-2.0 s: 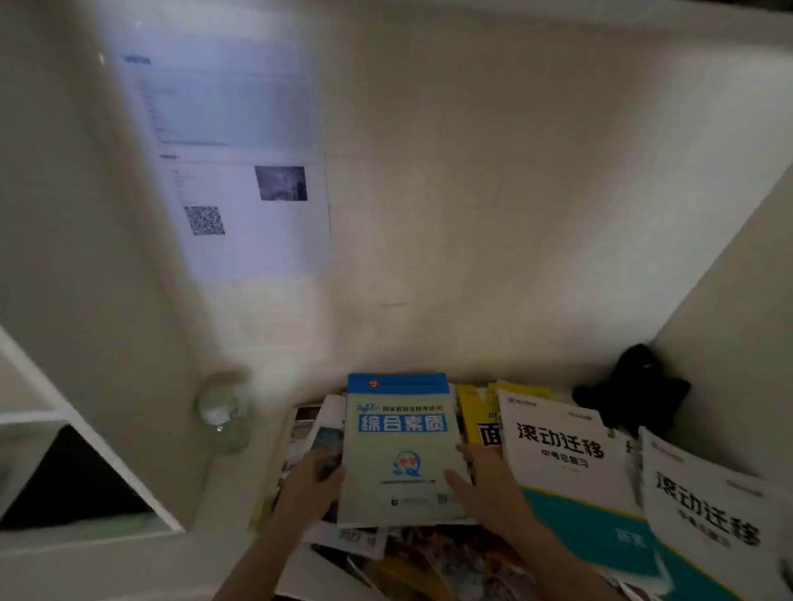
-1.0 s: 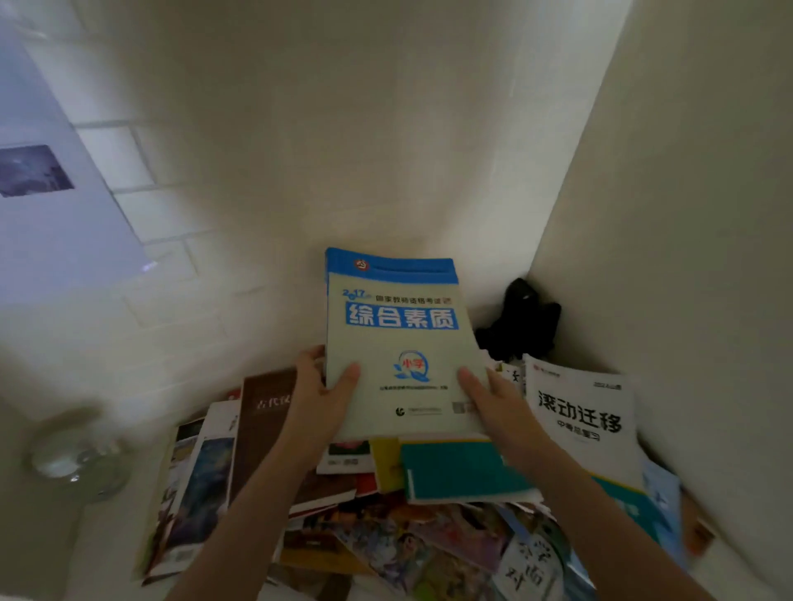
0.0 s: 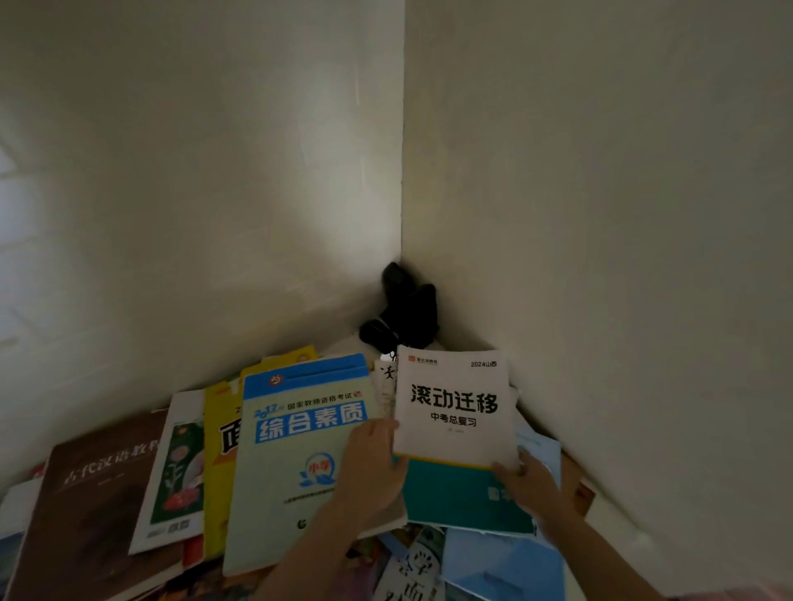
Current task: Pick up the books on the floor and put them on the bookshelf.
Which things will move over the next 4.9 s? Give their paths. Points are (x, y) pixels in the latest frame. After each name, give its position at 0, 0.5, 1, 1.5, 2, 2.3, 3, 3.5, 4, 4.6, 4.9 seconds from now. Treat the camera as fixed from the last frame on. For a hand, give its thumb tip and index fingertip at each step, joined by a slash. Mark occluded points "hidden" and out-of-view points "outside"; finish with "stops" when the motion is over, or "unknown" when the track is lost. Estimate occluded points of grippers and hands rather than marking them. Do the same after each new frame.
pale green book with blue header: (307, 459) (317, 455) (214, 467) (145, 386) (295, 471) (310, 464) (284, 427) (267, 437) (284, 423) (302, 391) (309, 388)
white and teal history workbook: (248, 490) (248, 490) (248, 490) hidden hidden hidden (183, 411) (171, 422) (195, 369) (290, 297) (300, 289)
white and teal math workbook: (458, 436) (466, 408) (334, 426) (311, 487) hidden hidden hidden hidden (219, 360) (305, 306) (315, 300)
yellow book: (223, 452) (223, 452) (223, 452) (223, 452) (223, 452) (223, 452) (173, 428) hidden hidden hidden hidden
left hand: (403, 444)/(396, 416) (294, 457)/(245, 444) (213, 483)/(196, 467) (86, 393)/(50, 386) (240, 476)/(215, 457) (253, 470)/(230, 457) (258, 447)/(236, 449) (247, 457)/(232, 454) (248, 475)/(217, 440) (263, 439)/(233, 389) (261, 427)/(236, 386)
right hand: (491, 465)/(511, 454) (511, 391)/(510, 373) (394, 426)/(398, 417) (373, 444)/(366, 484) (349, 459)/(358, 473) (355, 450)/(358, 462) (329, 423)/(334, 425) (302, 445)/(311, 433) (317, 426)/(324, 411) (332, 409)/(341, 375) (344, 417)/(355, 383)

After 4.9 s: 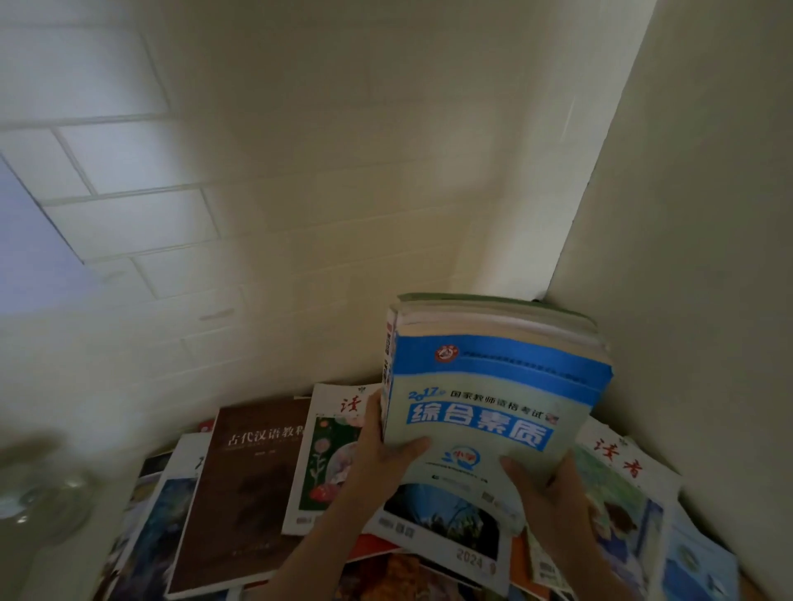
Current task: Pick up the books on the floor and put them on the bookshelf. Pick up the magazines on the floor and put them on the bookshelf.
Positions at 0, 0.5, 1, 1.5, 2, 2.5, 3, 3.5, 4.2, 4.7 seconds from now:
pale green book with blue header: (481, 419) (113, 496) hidden hidden hidden hidden hidden hidden hidden hidden
white and teal history workbook: (489, 316) outside hidden hidden hidden hidden hidden hidden hidden hidden
white and teal math workbook: (489, 328) (143, 276) hidden hidden hidden hidden hidden hidden hidden hidden
brown textbook: (239, 493) (239, 493) (239, 493) (239, 493) (239, 493) (239, 493) (239, 493) (239, 493) (239, 493) (259, 488)
left hand: (422, 446)/(403, 398) outside unknown
right hand: (505, 458)/(520, 424) (218, 548)/(225, 484) unknown

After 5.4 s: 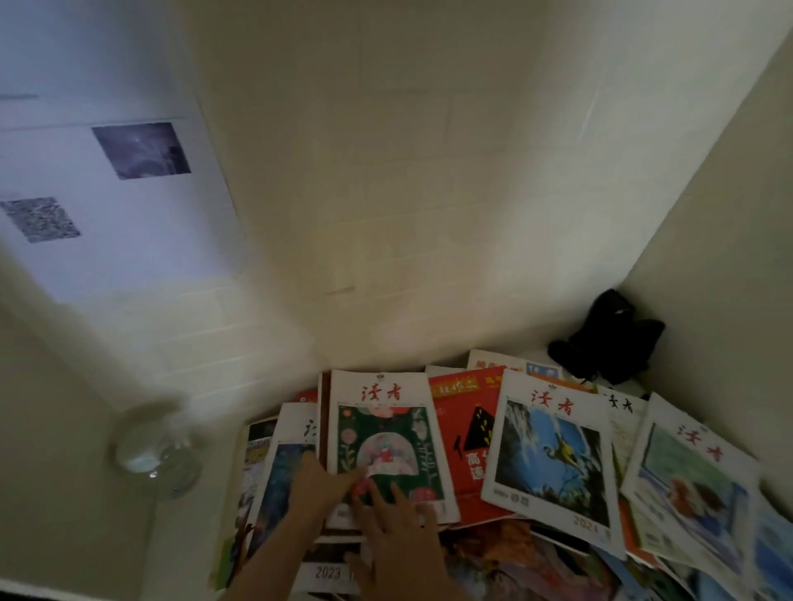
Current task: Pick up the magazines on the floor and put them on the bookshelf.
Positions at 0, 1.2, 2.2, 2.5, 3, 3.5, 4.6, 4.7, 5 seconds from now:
brown textbook: (326, 434) (446, 554) (379, 415) (388, 404) (382, 413) (382, 413) (389, 404) stops
Duzhe magazine with green floral cover: (388, 449) (409, 463) hidden hidden hidden hidden hidden hidden hidden
Duzhe magazine with monkey cover: (554, 456) (475, 435) (433, 460) (400, 448) hidden hidden hidden hidden hidden
red magazine with black triangle: (471, 440) hidden (587, 392) (475, 443) (455, 456) (458, 444) hidden hidden hidden
Duzhe magazine with girl and dog cover: (691, 483) (691, 483) (691, 483) (691, 483) (733, 493) (705, 483) (477, 461) (472, 460) (467, 453)
left hand: (371, 468)/(341, 460) (405, 434)/(419, 465) (404, 477)/(379, 443) (412, 424)/(420, 451) (500, 461)/(485, 416) (658, 473)/(600, 453) (431, 468)/(394, 440) (435, 463)/(389, 441) (448, 441)/(406, 447)
right hand: (347, 542)/(352, 509) (550, 465)/(542, 466) (665, 407)/(649, 395) (548, 453)/(541, 440) (748, 522)/(749, 538) (699, 543)/(726, 514) (483, 483)/(521, 455) (484, 468)/(514, 464) (486, 468)/(504, 461)

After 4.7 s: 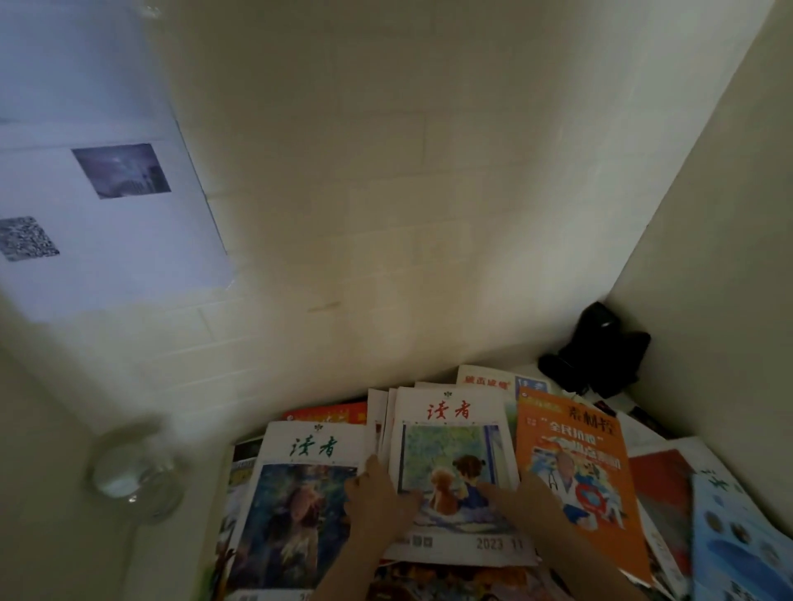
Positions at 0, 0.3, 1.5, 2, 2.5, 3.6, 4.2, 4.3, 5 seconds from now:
red magazine with black triangle: hidden hidden (497, 316) outside hidden hidden hidden hidden hidden
Duzhe magazine with girl and dog cover: (455, 475) (449, 467) (524, 419) hidden hidden hidden hidden hidden hidden
left hand: (421, 480)/(375, 459) (434, 457)/(392, 465) (469, 438)/(437, 386) outside unknown
right hand: (470, 484)/(502, 479) (473, 484)/(491, 476) (533, 443)/(550, 393) outside/(76, 489) unknown

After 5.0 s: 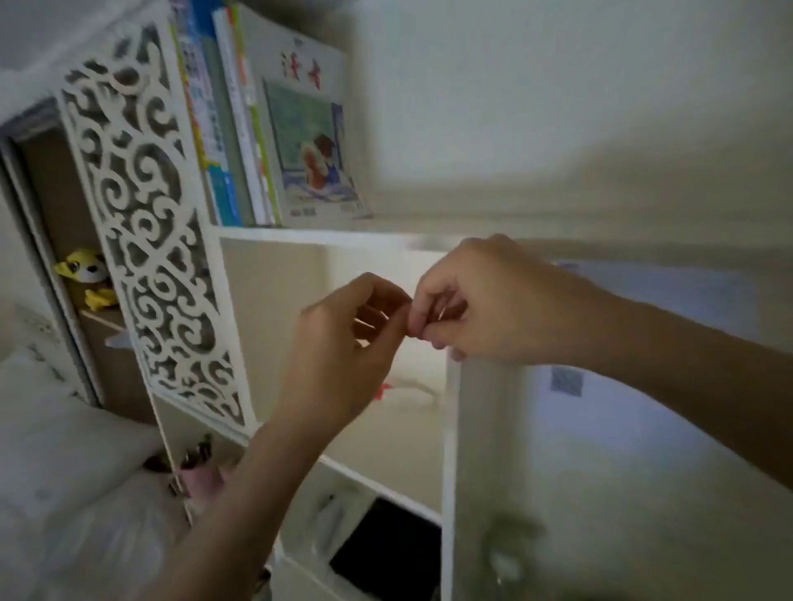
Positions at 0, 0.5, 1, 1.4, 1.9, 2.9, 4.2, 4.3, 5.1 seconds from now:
left hand: (406, 311)/(409, 306) outside outside outside outside outside outside outside outside
right hand: (424, 330)/(411, 341) outside outside outside unknown

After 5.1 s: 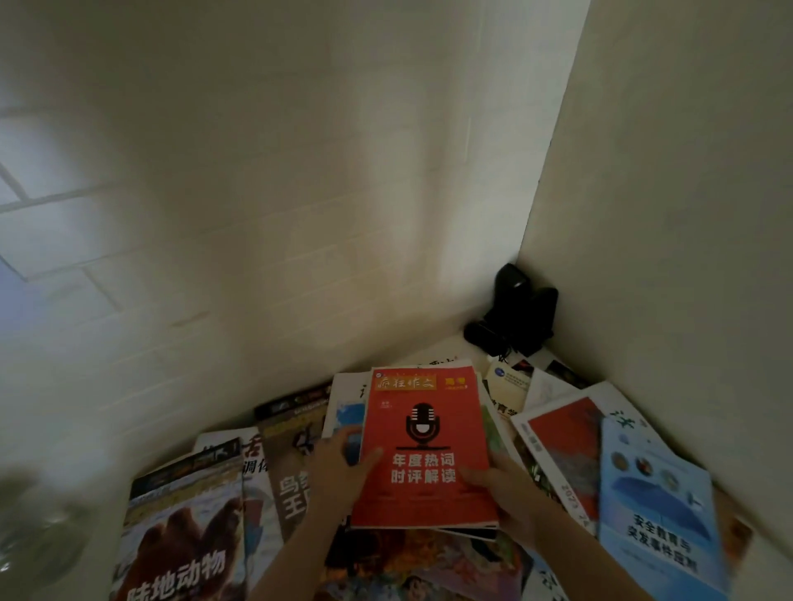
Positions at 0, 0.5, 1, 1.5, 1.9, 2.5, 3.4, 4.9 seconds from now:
orange magazine with doctor cover: hidden hidden hidden (484, 413) (507, 360) hidden hidden hidden
red magazine with microphone cover: (424, 446) (427, 445) (438, 468) (488, 365) (429, 271) hidden hidden hidden
Duzhe magazine with cyclist cover: (347, 415) (347, 437) (377, 356) (423, 434) (431, 382) (447, 415) (462, 391) hidden
Duzhe magazine with white and red cover: hidden hidden hidden hidden (452, 496) (424, 310) hidden hidden
left hand: (382, 441)/(365, 430) (341, 451)/(321, 443) (320, 385)/(308, 372) (400, 451)/(375, 427) (404, 398)/(389, 362) (413, 423)/(412, 381) (421, 411)/(405, 374) unknown
right hand: (452, 457)/(446, 447) (457, 467)/(454, 449) (474, 436)/(454, 441) (454, 478)/(473, 430) (471, 442)/(490, 384) (471, 449)/(472, 404) (476, 425)/(508, 388) unknown

